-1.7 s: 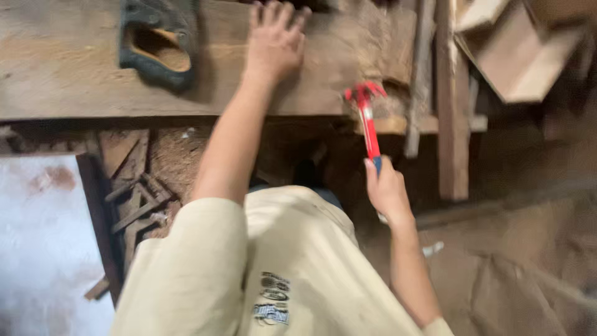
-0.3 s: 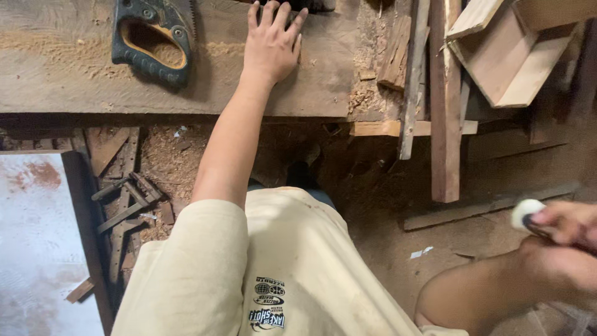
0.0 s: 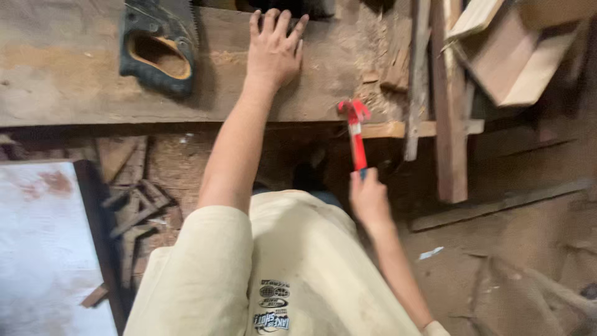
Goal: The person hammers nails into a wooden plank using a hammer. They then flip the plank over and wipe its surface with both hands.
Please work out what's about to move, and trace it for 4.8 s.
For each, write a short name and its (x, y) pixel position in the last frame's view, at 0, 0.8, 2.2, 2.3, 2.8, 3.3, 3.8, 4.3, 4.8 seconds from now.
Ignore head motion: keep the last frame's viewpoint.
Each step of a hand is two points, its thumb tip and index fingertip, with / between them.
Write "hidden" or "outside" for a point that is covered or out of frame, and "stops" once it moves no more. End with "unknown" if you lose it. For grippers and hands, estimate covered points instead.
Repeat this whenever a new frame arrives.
red claw hammer: (358, 149) (522, 256) (383, 129) (386, 121) (354, 63) (354, 56) stops
left hand: (298, 40)/(302, 12) (294, 38)/(300, 10) (296, 36)/(297, 7) (296, 37)/(297, 8) (316, 116)/(321, 81) (304, 116)/(295, 119) (302, 111)/(306, 119) (309, 109)/(310, 117) (311, 44)/(304, 48)
right hand: (354, 171)/(361, 175) (400, 181)/(398, 180) (382, 154)/(386, 156) (387, 144)/(393, 145) (385, 97)/(395, 77) (353, 132)/(357, 103) (348, 132)/(349, 112) (360, 121)/(360, 105) (363, 81)/(375, 52)

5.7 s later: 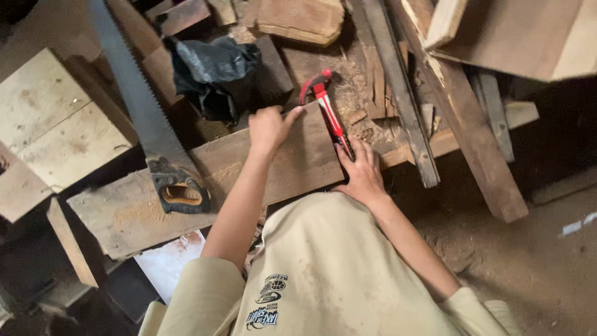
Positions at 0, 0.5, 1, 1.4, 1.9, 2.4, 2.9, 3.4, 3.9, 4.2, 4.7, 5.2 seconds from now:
red claw hammer: (332, 119) (332, 119) (332, 119) (332, 119) (332, 119) (332, 119) (332, 119) (332, 119) (332, 119) (337, 122) (349, 111) (334, 87)
black plastic bag: (215, 77) (215, 77) (215, 77) (221, 63) (248, 59) (238, 64) (250, 64) (244, 66) (235, 63) stops
left hand: (302, 110)/(281, 114) (299, 112)/(282, 116) (298, 114)/(278, 121) (212, 105)/(212, 95) (232, 101)/(223, 76) (196, 84)/(199, 81) (210, 61)/(214, 65) (183, 68)/(189, 65) (229, 117)/(236, 111) (286, 126)/(287, 117) (314, 117)/(284, 113) (316, 128)/(285, 113)
right hand: (334, 190)/(340, 145) (337, 186)/(337, 149) (331, 187)/(333, 148) (333, 188)/(327, 148) (219, 122)/(206, 95) (217, 97)/(225, 57) (227, 102)/(241, 64) (221, 117)/(219, 89) (332, 153)/(336, 136) (343, 141)/(343, 119) (341, 114)/(349, 101) (337, 104)/(323, 86)

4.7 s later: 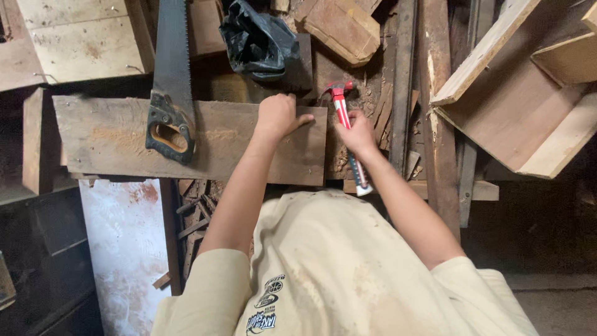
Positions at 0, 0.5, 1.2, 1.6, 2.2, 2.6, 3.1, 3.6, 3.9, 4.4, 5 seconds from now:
red claw hammer: (346, 126) (339, 100) (343, 103) (345, 106) (365, 109) (366, 120) (389, 129) (367, 167) (342, 180) (334, 183) (327, 179)
small metal nail: hidden hidden hidden hidden (299, 114) (301, 120) (298, 121) (296, 131) (294, 131) (292, 135) (297, 133)
left hand: (313, 119)/(287, 106) (312, 130)/(288, 107) (311, 128)/(290, 107) (292, 103)/(301, 90) (301, 117)/(299, 110) (302, 122)/(300, 115) (298, 123)/(297, 118) (298, 131)/(296, 126) (296, 131)/(295, 127) (295, 134)/(296, 129) (297, 136)/(299, 130)
right hand: (338, 126)/(349, 117) (338, 115)/(331, 94) (330, 108)/(327, 94) (325, 136)/(327, 97) (342, 121)/(355, 101) (352, 124)/(354, 108) (363, 134)/(374, 120) (348, 182)/(358, 162) (329, 195)/(340, 181) (312, 200)/(323, 179) (315, 194)/(324, 180)

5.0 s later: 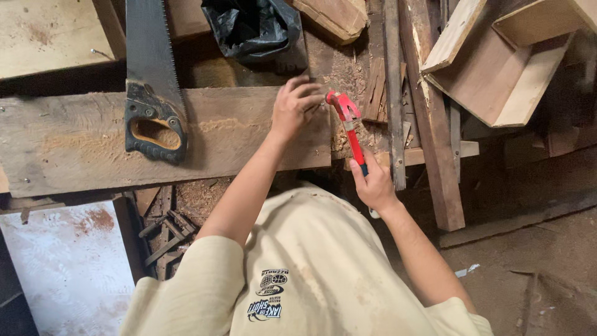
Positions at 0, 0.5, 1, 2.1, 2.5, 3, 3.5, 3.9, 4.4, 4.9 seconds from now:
left hand: (317, 107)/(321, 99) (319, 108)/(321, 101) (320, 107)/(319, 102) (292, 83)/(287, 69) (295, 82)/(289, 72) (321, 107)/(322, 96) (317, 105)/(321, 96) (317, 105)/(320, 78) stops
right hand: (351, 160)/(357, 146) (346, 164)/(349, 159) (351, 164)/(353, 159) (345, 162)/(346, 156) (344, 161)/(345, 159) (352, 156)/(351, 156) (346, 161)/(349, 149) (345, 162)/(350, 156) (350, 165)/(355, 150) (347, 164)/(350, 158)

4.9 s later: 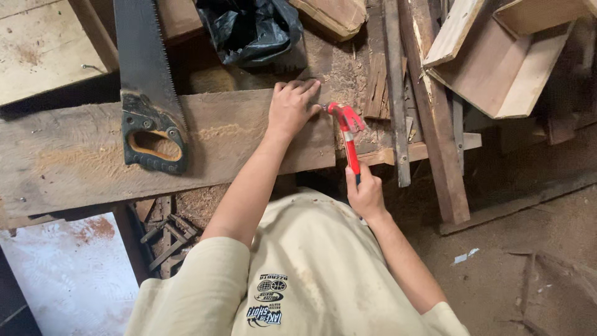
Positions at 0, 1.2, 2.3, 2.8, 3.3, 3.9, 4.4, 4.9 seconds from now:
red claw hammer: (352, 154) (395, 165) (345, 149) (368, 150) (356, 147) (384, 171) (347, 151) (343, 145)
right hand: (348, 166)/(351, 160) (373, 176)/(377, 159) (342, 162)/(350, 161) (358, 166)/(358, 162) (350, 161)/(355, 158) (348, 164)/(357, 152) (344, 163)/(349, 160) (339, 159)/(346, 161)

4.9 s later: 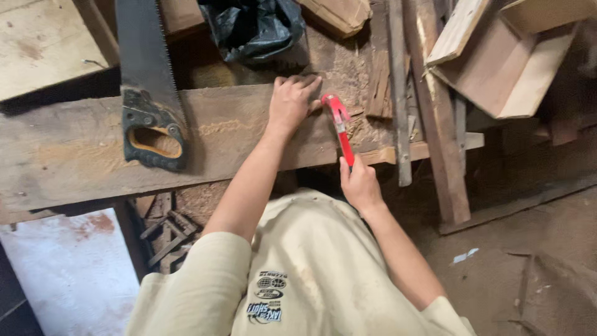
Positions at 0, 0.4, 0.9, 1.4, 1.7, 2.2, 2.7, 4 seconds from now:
red claw hammer: (346, 147) (358, 151) (360, 150) (354, 156) (371, 148) (356, 154) (411, 175) (348, 154)
left hand: (320, 106)/(320, 80) (319, 106)/(318, 81) (318, 105)/(318, 79) (283, 81)/(267, 75) (280, 77)/(266, 92) (279, 77)/(267, 94) (280, 76)/(267, 92) (284, 75)/(272, 90)
right hand: (342, 161)/(349, 163) (356, 167)/(357, 162) (354, 160)/(358, 155) (349, 171)/(351, 165) (363, 174)/(363, 164) (346, 168)/(349, 167) (379, 191)/(378, 179) (341, 164)/(353, 157)

